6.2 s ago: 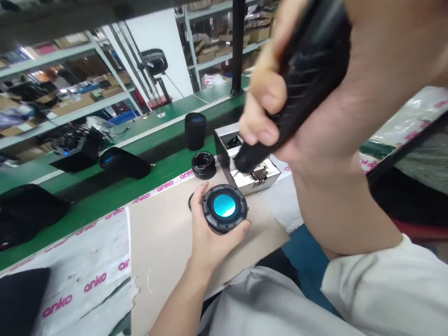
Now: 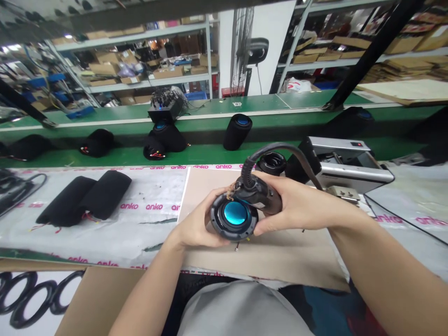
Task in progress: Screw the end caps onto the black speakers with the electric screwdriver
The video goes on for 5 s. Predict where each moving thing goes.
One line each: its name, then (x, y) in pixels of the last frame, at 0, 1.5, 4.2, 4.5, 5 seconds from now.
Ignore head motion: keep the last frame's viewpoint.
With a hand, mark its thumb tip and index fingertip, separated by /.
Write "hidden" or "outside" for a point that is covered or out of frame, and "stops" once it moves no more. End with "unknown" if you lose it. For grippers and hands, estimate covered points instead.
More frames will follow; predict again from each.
black electric screwdriver: (260, 194) (272, 209) hidden hidden outside
black cylindrical speaker: (232, 219) (234, 220) (303, 212) stops
black ring end cap: (234, 217) (238, 218) (285, 211) stops
left hand: (234, 248)/(236, 190) (239, 258)/(231, 187) (325, 230)/(302, 187) stops
right hand: (250, 232)/(230, 186) (246, 231)/(252, 204) unknown

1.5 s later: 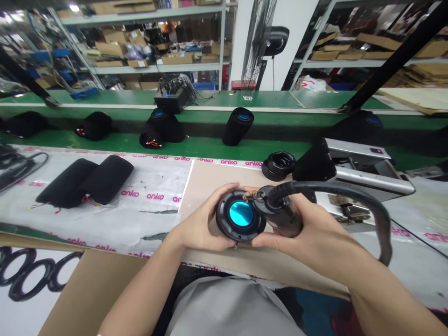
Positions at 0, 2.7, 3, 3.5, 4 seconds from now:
black cylindrical speaker: (239, 218) (313, 217) (312, 216) (313, 215) (308, 215)
black ring end cap: (240, 216) (290, 214) (290, 212) (289, 211) (283, 210)
left hand: (240, 257)/(239, 183) (335, 238)/(315, 191) (335, 237)/(314, 190) (334, 237)/(315, 190) (328, 233)/(310, 189)

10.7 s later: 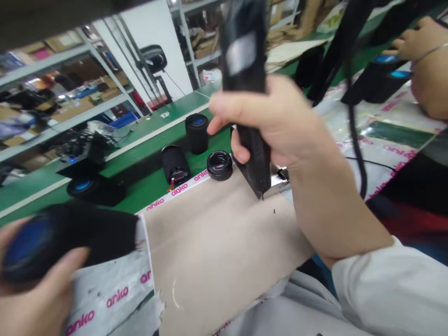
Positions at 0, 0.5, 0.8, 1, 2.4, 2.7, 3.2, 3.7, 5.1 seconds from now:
black electric screwdriver: (249, 103) (230, 180) (235, 197) (248, 214) (283, 271) (291, 244) (310, 246) (280, 235) outside
black cylindrical speaker: hidden (173, 238) (179, 248) (183, 259) (228, 266) (239, 261) (238, 259) (237, 265) (256, 243)
black ring end cap: hidden hidden hidden hidden (228, 214) (227, 215) (241, 255) (237, 259) (257, 240)
right hand: (204, 159)/(219, 141) (203, 189)/(210, 182) (212, 209)/(216, 198) (219, 228)/(215, 206) (269, 296)/(249, 265) (262, 292)/(240, 212) (260, 288)/(248, 216) (257, 277)/(244, 221) unknown

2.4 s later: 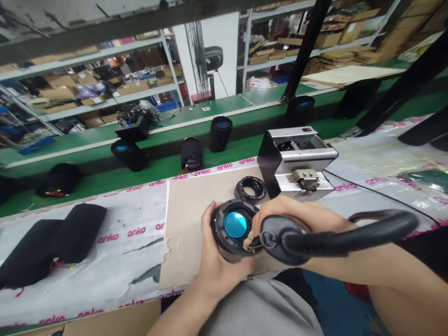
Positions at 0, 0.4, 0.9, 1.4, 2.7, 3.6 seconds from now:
black electric screwdriver: (283, 238) (296, 225) (312, 225) (287, 220) outside (402, 117)
black cylindrical speaker: (234, 233) (244, 232) (244, 230) (243, 231) (264, 221) (286, 212)
black ring end cap: (250, 189) (248, 190) (252, 219) (244, 227) (266, 218) (288, 208)
left hand: (259, 254)/(212, 205) (260, 244)/(219, 206) (268, 253)/(213, 201) (269, 253)/(216, 200) (284, 236)/(256, 193) (310, 232)/(280, 185)
right hand: (265, 252)/(256, 227) (259, 251)/(259, 194) (260, 244)/(265, 196) (257, 244)/(258, 205) unknown

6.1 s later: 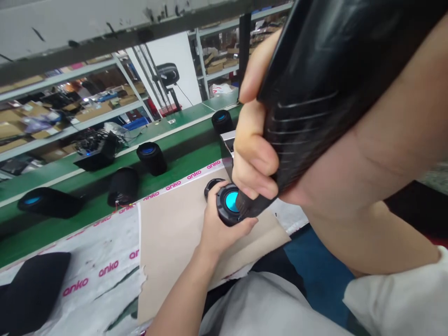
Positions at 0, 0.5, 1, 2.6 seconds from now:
black cylindrical speaker: (232, 205) (231, 218) (235, 208) (236, 207)
left hand: (256, 217)/(228, 184) (253, 216)/(240, 201) (254, 219)/(226, 185) (259, 223)/(209, 179)

